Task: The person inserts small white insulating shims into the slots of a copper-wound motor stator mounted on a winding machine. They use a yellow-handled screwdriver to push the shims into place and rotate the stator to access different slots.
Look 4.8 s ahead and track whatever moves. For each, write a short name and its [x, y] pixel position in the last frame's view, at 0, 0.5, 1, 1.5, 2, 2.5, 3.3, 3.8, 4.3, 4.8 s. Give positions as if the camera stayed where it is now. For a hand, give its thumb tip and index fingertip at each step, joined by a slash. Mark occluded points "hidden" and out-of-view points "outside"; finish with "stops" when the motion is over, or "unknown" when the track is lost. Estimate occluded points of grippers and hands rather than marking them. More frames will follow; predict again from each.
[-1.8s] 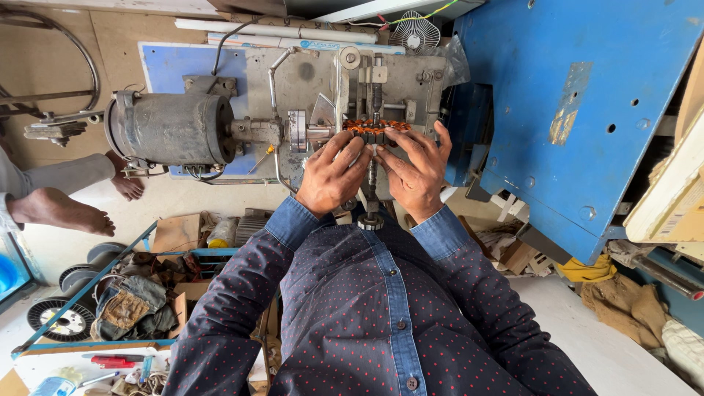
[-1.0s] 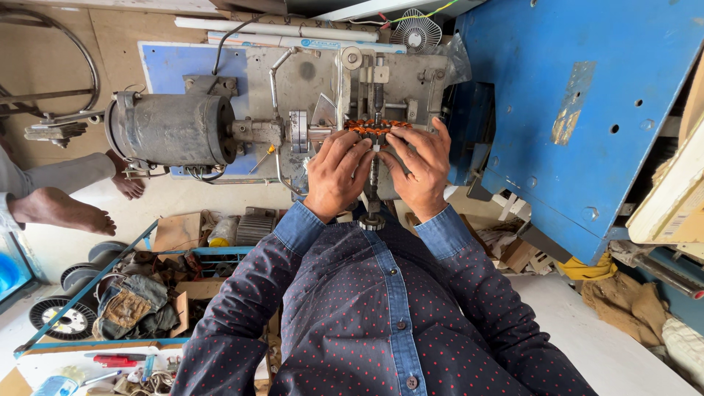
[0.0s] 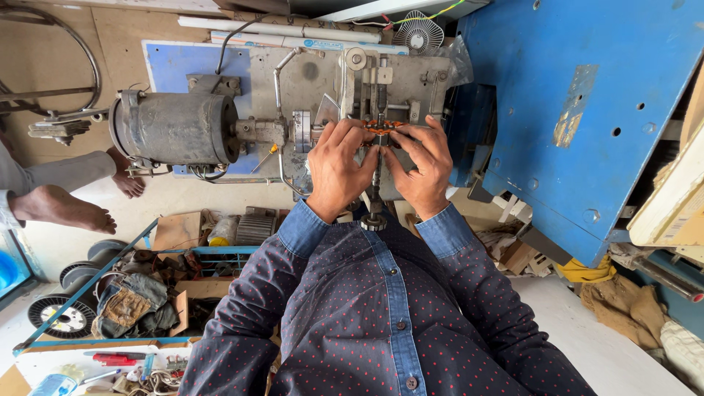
copper-wound motor stator: [377, 130] [377, 130] [377, 130] [377, 131] [378, 132] [380, 132] [380, 132] [391, 128] stops
flat steel machine lever: hidden hidden hidden hidden hidden [438, 152] [470, 187] [484, 185] [492, 183] [494, 180]
left hand: [374, 147]/[368, 137] [376, 150]/[368, 133] [376, 148]/[372, 137] [375, 147]/[371, 135] [376, 144]/[371, 133] [337, 210]/[331, 207] [406, 153]/[396, 132] [403, 141]/[390, 117] [406, 147]/[395, 118] [407, 139]/[401, 125]
right hand: [385, 150]/[393, 133] [385, 154]/[392, 133] [386, 151]/[392, 134] [386, 149]/[392, 133] [387, 147]/[392, 128] [411, 179]/[428, 158] [407, 190]/[421, 179] [428, 188]/[424, 177] [439, 197]/[421, 179] [439, 195]/[421, 175]

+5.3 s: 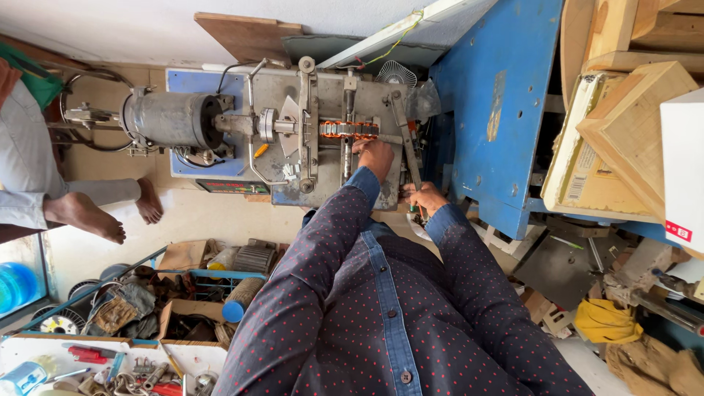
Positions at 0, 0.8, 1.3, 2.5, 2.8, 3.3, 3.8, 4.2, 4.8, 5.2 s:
yellow-handled screwdriver: [259, 154] [259, 154] [259, 154] [259, 154] [259, 154] [259, 154] [259, 154] [219, 208] [309, 151] [304, 138]
small white insulating shim: hidden hidden hidden hidden hidden [372, 205] [369, 166] [362, 169] [357, 170] [357, 173]
flat steel machine lever: [407, 142] [408, 143] [411, 150] [400, 128] stops
left hand: [373, 155]/[371, 142] [405, 210]/[410, 194] [275, 169]/[271, 166] [261, 184]/[257, 181] [291, 231]/[290, 228] [300, 211]/[298, 203] [258, 155]/[251, 148] [231, 207]/[220, 200] [311, 154]/[304, 145] [311, 142]/[302, 133]
right hand: [400, 199]/[387, 183] [393, 191]/[392, 186] [406, 205]/[428, 171] [386, 153]/[386, 123] [368, 185]/[368, 177] [378, 205]/[376, 201] [371, 167]/[378, 163] [363, 170]/[372, 167] [358, 172]/[366, 169] [358, 176]/[365, 172]

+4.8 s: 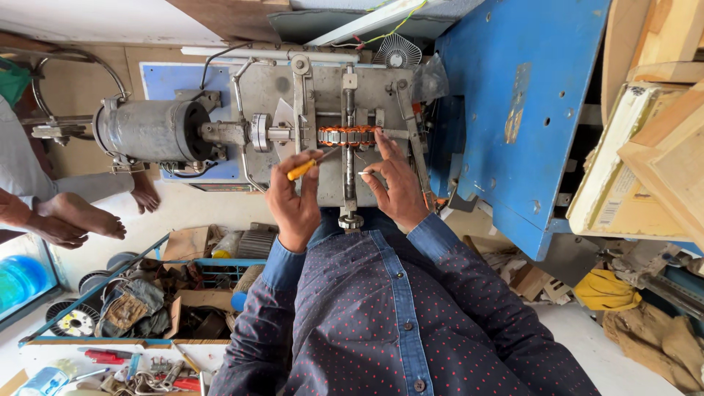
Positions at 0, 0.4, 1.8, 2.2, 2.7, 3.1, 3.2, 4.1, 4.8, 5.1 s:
yellow-handled screwdriver: [309, 166] [303, 154] [331, 163] [337, 168] [343, 184] [339, 189] [342, 188] [327, 177] [317, 186] [323, 182]
left hand: [312, 167]/[304, 157] [311, 154]/[301, 145] [347, 164]/[332, 151] [351, 167]/[336, 153] [356, 178]/[349, 165] [352, 180]/[345, 168] [351, 179]/[346, 167] [342, 168]/[332, 164] [334, 175]/[321, 171] [337, 171]/[325, 167]

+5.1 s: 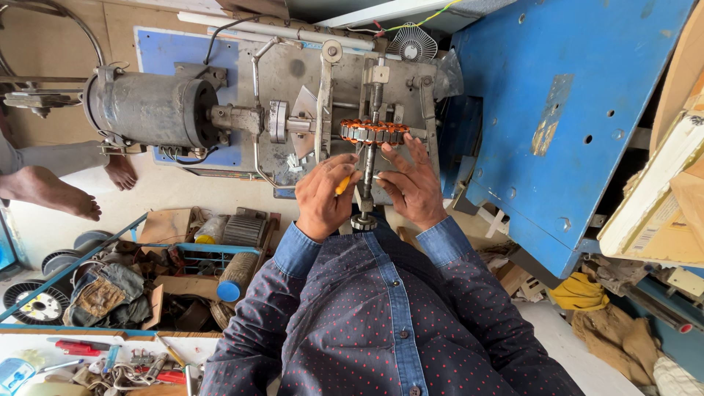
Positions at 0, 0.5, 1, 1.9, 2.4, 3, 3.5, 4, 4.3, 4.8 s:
yellow-handled screwdriver: [345, 183] [371, 190] [395, 198] [303, 186] [300, 191] [300, 191] [300, 191] hidden hidden hidden
small white insulating shim: [376, 177] hidden hidden [395, 193] [367, 225] [376, 227] [379, 224] [363, 183] [373, 173] [372, 177]
left hand: [358, 171]/[348, 167] [372, 178]/[373, 168] [386, 188]/[392, 170] [302, 188]/[299, 176] [369, 232]/[366, 222] [371, 228]/[370, 223] [375, 228]/[377, 217] [353, 190]/[362, 178] [354, 185]/[368, 165] [357, 187]/[369, 173]
right hand: [376, 183]/[383, 177] [377, 180]/[383, 173] [389, 175]/[388, 171] [396, 194]/[404, 190] [373, 228]/[373, 220] [378, 230]/[385, 220] [382, 224]/[388, 217] [390, 197]/[397, 186] [389, 181]/[386, 175] [379, 181]/[377, 183]

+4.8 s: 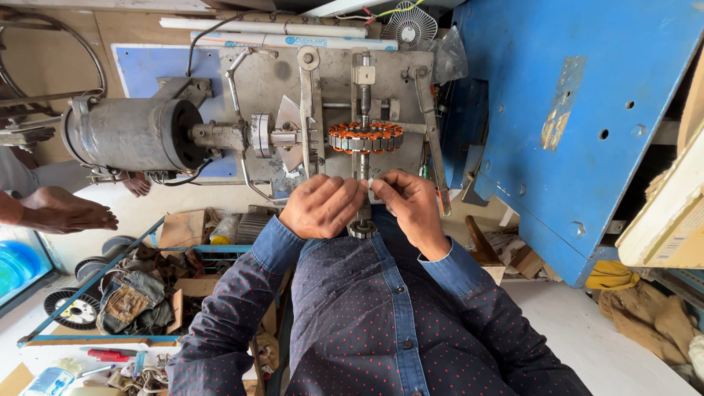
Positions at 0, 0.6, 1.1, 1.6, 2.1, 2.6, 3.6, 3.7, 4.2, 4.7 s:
small white insulating shim: [367, 184] [363, 156] stops
left hand: [351, 196]/[362, 182] [348, 169]/[358, 159] [345, 174]/[360, 153] [342, 174]/[361, 152] [342, 173]/[359, 155] [349, 172]/[364, 155] stops
right hand: [376, 185]/[374, 187] [393, 174]/[396, 169] [386, 177]/[388, 172] [364, 167]/[366, 157] [364, 165]/[365, 157] [370, 167]/[374, 158] [364, 166]/[371, 156] [363, 166]/[371, 157] [362, 164]/[372, 157] [365, 163]/[378, 157]

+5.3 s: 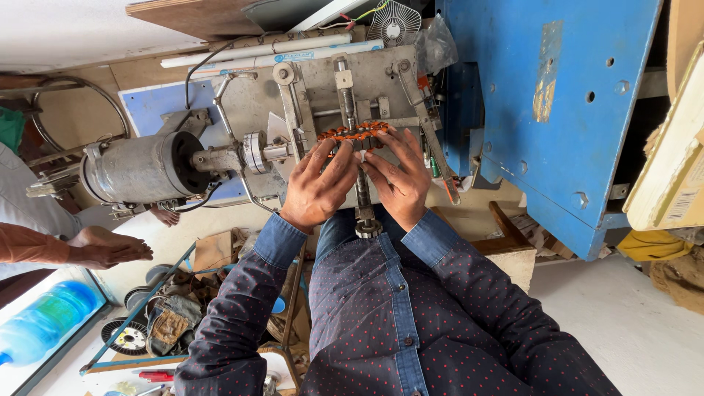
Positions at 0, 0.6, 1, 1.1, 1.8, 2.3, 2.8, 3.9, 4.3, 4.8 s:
left hand: [344, 180]/[356, 156] [342, 179]/[356, 156] [342, 173]/[355, 154] [343, 171]/[356, 154] [349, 171]/[359, 153] [350, 174]/[359, 153] [357, 160]/[354, 153] stops
right hand: [364, 165]/[367, 153] [364, 166]/[367, 153] [363, 166]/[367, 153] [364, 166]/[366, 154] [365, 164]/[366, 152] [366, 163]/[368, 152] [368, 159]/[375, 139] stops

